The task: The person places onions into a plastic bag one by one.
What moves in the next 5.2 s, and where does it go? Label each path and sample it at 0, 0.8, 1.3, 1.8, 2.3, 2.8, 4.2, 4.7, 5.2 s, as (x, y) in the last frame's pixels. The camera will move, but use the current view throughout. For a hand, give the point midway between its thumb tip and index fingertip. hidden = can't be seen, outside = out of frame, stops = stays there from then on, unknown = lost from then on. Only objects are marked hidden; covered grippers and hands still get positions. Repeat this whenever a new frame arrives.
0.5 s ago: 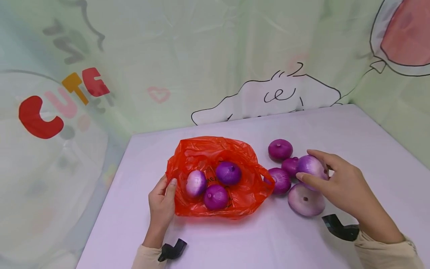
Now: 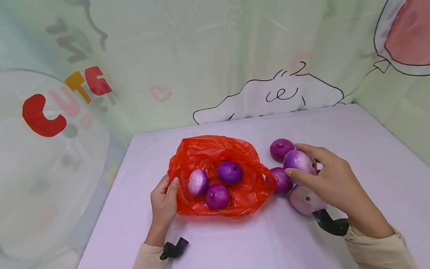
purple and white onion: (299, 165) (277, 162) (263, 161) (249, 159) (234, 157) (221, 158) (209, 162) (209, 163) (212, 164)
right hand: (301, 158) (278, 156) (264, 155) (250, 154) (236, 152) (223, 154) (213, 158) (213, 162) (216, 160)

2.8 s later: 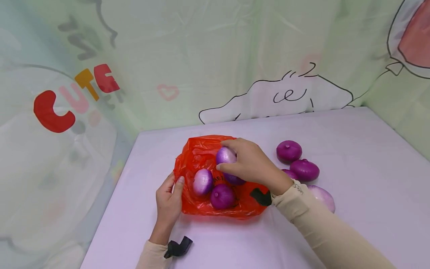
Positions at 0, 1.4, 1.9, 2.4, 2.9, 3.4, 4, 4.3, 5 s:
purple and white onion: (227, 158) (215, 162) (214, 163) (218, 164) stops
right hand: (230, 154) (219, 158) (218, 162) (222, 160) (253, 157) (300, 168) (317, 194) (317, 198) (318, 197)

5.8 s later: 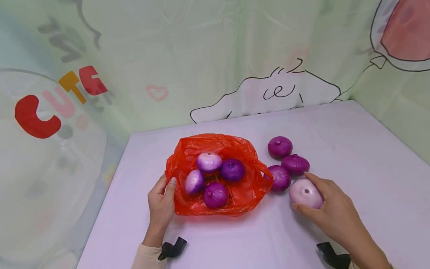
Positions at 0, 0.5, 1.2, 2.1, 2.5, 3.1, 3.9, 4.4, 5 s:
large pale onion: (306, 194) (304, 194) (299, 191) (282, 184) (270, 181) (251, 182) (239, 184) (240, 186) (240, 191)
right hand: (308, 190) (305, 189) (298, 186) (282, 179) (270, 176) (253, 178) (242, 179) (243, 183) (243, 183)

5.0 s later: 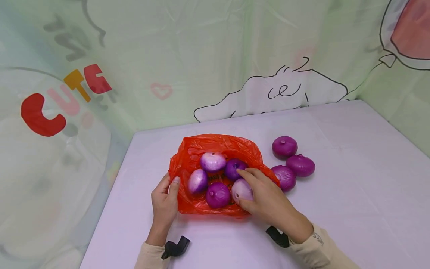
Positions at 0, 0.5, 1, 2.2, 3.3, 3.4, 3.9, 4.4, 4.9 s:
right hand: (247, 184) (247, 183) (265, 170) (305, 155) (305, 162) (305, 162) (305, 162) (306, 161) (304, 158)

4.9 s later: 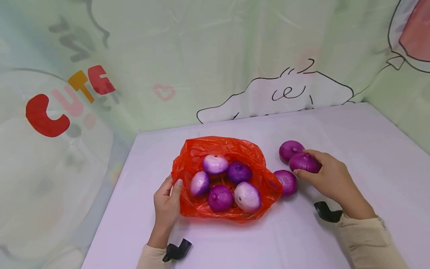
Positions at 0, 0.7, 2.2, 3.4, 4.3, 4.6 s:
magenta onion: (304, 164) (293, 160) (245, 165) (230, 179) stops
right hand: (308, 162) (297, 156) (249, 162) (234, 178) (235, 174) (241, 168)

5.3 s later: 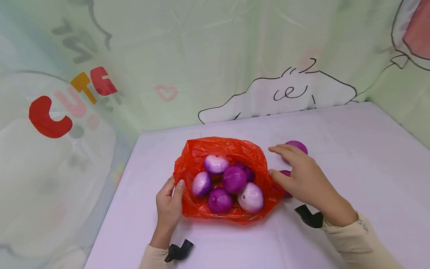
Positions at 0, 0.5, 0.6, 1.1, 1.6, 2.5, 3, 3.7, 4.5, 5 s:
magenta onion: (286, 182) (286, 182) (286, 182) (286, 181) (286, 180) (287, 178) (290, 174) (283, 160) (245, 159) (222, 163)
right hand: (279, 161) (292, 170) (291, 173) (289, 179) (291, 178) (292, 177) (295, 173) (288, 159) (251, 158) (228, 161)

